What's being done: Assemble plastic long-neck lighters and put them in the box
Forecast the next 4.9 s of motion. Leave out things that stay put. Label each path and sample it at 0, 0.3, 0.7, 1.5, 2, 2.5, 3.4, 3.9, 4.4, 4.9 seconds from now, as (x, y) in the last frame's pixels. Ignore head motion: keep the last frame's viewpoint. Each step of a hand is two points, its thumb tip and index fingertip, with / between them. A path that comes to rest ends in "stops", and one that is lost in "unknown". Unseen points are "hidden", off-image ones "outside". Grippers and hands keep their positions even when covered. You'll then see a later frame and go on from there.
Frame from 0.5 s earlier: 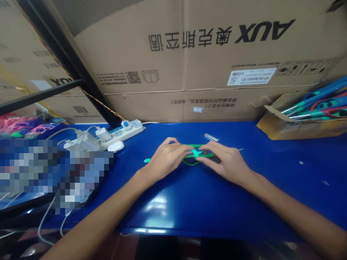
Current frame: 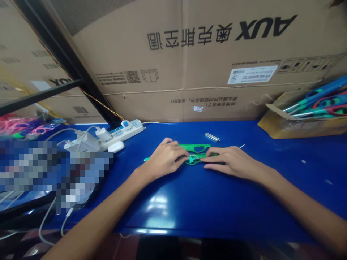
thin white stick: (242, 146) (242, 146) hidden hidden hidden hidden (228, 143) hidden hidden hidden
left hand: (188, 159)/(188, 158) (188, 159)/(185, 158) (188, 159)/(186, 158) (189, 158)/(184, 156) (189, 156)/(185, 155) (190, 155)/(186, 156) (190, 159)/(186, 154) (190, 155)/(187, 152) (189, 150)/(186, 149) (189, 150)/(186, 149)
right hand: (207, 167)/(199, 163) (206, 168)/(199, 164) (206, 168)/(198, 163) (206, 168)/(197, 162) (206, 169)/(197, 163) (205, 169)/(197, 163) (223, 147)/(221, 145) unknown

